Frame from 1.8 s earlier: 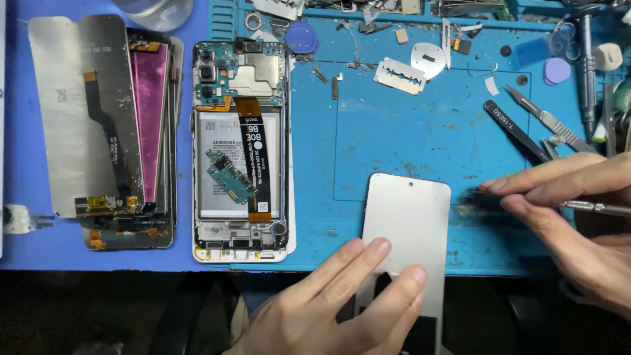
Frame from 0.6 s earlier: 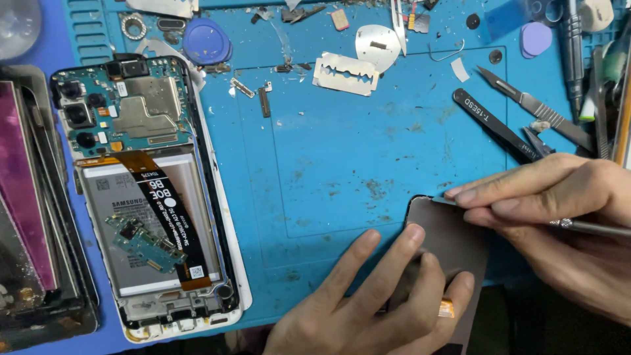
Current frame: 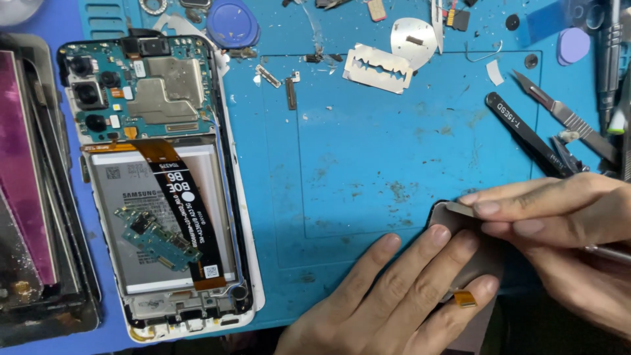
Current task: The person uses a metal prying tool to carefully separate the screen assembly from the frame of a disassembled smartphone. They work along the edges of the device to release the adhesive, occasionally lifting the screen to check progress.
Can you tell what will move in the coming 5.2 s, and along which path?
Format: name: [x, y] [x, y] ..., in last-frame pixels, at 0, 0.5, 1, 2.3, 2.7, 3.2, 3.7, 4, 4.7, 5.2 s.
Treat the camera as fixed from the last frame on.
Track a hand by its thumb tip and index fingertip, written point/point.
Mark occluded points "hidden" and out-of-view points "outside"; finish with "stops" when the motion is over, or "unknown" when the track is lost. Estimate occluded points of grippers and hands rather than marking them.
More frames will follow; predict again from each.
metal prying tool with thin blade: [560, 238] [563, 239] [564, 241] [552, 238] [556, 238] [554, 238] [549, 240] [547, 238] [569, 228] [558, 228]
left hand: [463, 308]/[493, 272] [456, 306]/[489, 274] [456, 305]/[491, 274] [458, 298]/[491, 270] [459, 296]/[497, 271] [458, 297]/[496, 271] [468, 293]/[492, 268] [457, 294]/[491, 270] stops
right hand: [505, 228]/[520, 237] [520, 232]/[509, 234] [513, 231]/[496, 221] [494, 232]/[526, 230] [497, 249]/[480, 225] [503, 236]/[509, 240] [497, 243]/[514, 236] [493, 240]/[512, 234] [507, 218]/[513, 218] [492, 233]/[528, 217]

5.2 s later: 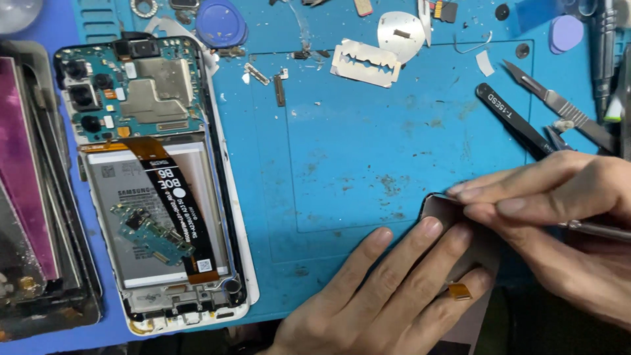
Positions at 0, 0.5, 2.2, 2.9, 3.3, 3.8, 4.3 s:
silver-backed phone screen with flex cable: [444, 312] [440, 312] [386, 312] [460, 291] [461, 277] stops
metal prying tool with thin blade: [554, 220] [547, 223] [588, 260] outside outside [613, 264] [622, 272]
left hand: [456, 287]/[481, 260] [450, 290]/[476, 262] outside outside/[460, 326] [509, 324]/[542, 249] [490, 283]/[510, 217] [465, 238]/[478, 191]
right hand: [488, 226]/[523, 209] [480, 229]/[513, 213] [514, 247]/[554, 233] [576, 247]/[572, 228] [594, 239]/[613, 228] [559, 263]/[538, 242] [572, 256]/[552, 241]

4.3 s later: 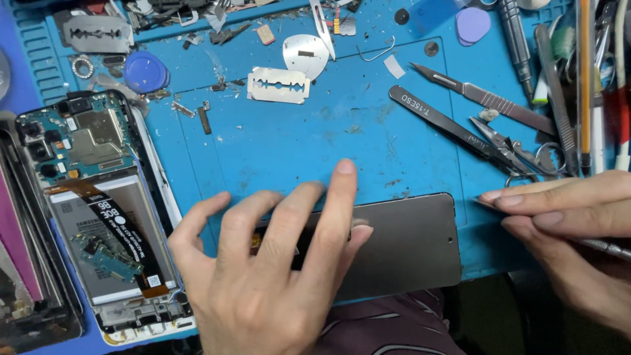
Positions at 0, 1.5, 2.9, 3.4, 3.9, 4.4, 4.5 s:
silver-backed phone screen with flex cable: [352, 252] [331, 260] [336, 248] [328, 244] [331, 245] [330, 249] [327, 249]
metal prying tool with thin blade: [577, 239] [549, 215] [542, 208] [541, 216] [555, 239] [538, 254] [531, 252]
left hand: [360, 221]/[356, 177] [415, 264]/[430, 223] [418, 256]/[434, 222] [416, 250]/[430, 214] [414, 257]/[437, 218] [418, 248]/[433, 215] [420, 252]/[433, 218]
right hand: [530, 227]/[511, 215] [490, 200]/[490, 200] [490, 204]/[503, 189] [476, 199]/[491, 203] [505, 209]/[475, 222] [467, 216]/[498, 234] [468, 220]/[474, 242]

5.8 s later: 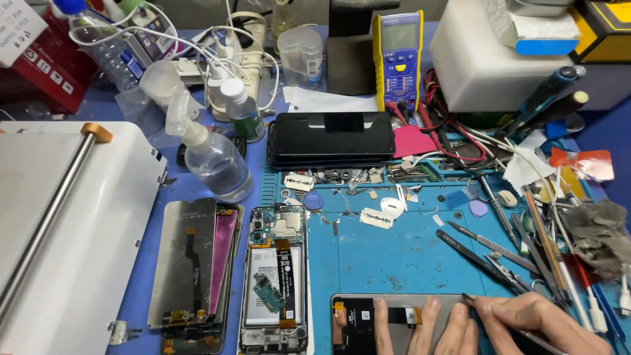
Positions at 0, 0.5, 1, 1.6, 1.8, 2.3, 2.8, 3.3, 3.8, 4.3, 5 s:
silver-backed phone screen with flex cable: [402, 326] [399, 328] [398, 331] [396, 333] [395, 331] [396, 339] outside outside outside outside outside
metal prying tool with thin blade: [537, 340] [537, 343] [546, 333] [537, 329] [541, 331] [546, 337] [550, 346] stops
left hand: [465, 330]/[476, 323] [464, 332]/[473, 325] [467, 334]/[473, 327] [462, 332]/[470, 326] [462, 334]/[470, 327] [463, 350]/[465, 323] outside/[477, 334] outside/[483, 338] outside/[484, 340] stops
right hand: [487, 313]/[503, 331] [488, 323]/[501, 333] [492, 323]/[511, 334] [478, 315]/[500, 326] [490, 321]/[508, 330] [489, 325]/[518, 333] [502, 336]/[527, 332] [515, 343]/[526, 335] [526, 347]/[526, 338] stops

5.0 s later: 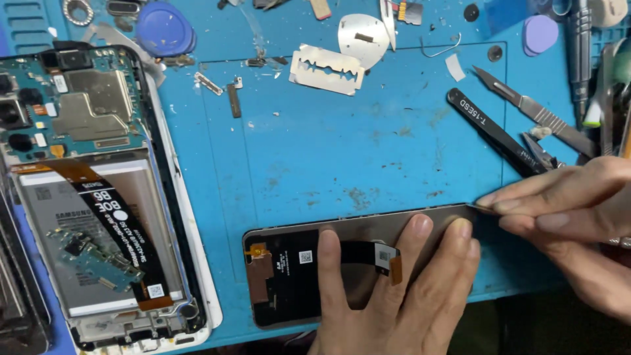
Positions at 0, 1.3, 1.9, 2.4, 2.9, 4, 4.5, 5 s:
silver-backed phone screen with flex cable: [359, 265] [364, 261] [359, 265] [364, 266] [359, 268] hidden hidden [334, 232]
metal prying tool with thin blade: [582, 234] [590, 240] [579, 254] [592, 249] [582, 253] [584, 196] [613, 209] [627, 212]
left hand: [455, 272]/[480, 239] [452, 279]/[482, 242] [455, 275]/[478, 244] [460, 285]/[484, 247] [459, 285]/[479, 247] unknown
right hand: [528, 228]/[537, 230] [523, 222]/[527, 232] [503, 229]/[547, 232] [515, 223]/[530, 234] [498, 230]/[550, 231] [486, 198]/[514, 204] [490, 207]/[525, 216] [486, 218]/[518, 223]

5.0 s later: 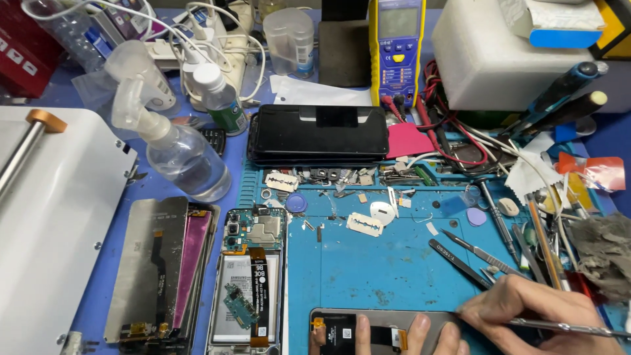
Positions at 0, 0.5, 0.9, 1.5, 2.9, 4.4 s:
silver-backed phone screen with flex cable: [385, 341] [385, 344] [389, 345] outside outside outside
metal prying tool with thin blade: [542, 324] [540, 326] [549, 322] [544, 328] [547, 342] [529, 339]
left hand: [462, 340]/[460, 326] [461, 337]/[464, 324] [464, 344]/[469, 335] outside/[471, 348] outside outside/[473, 352]
right hand: [476, 330]/[493, 332] [476, 333]/[497, 340] [489, 328]/[515, 338] [498, 333]/[524, 329] [517, 343]/[528, 345] [499, 352]/[507, 338]

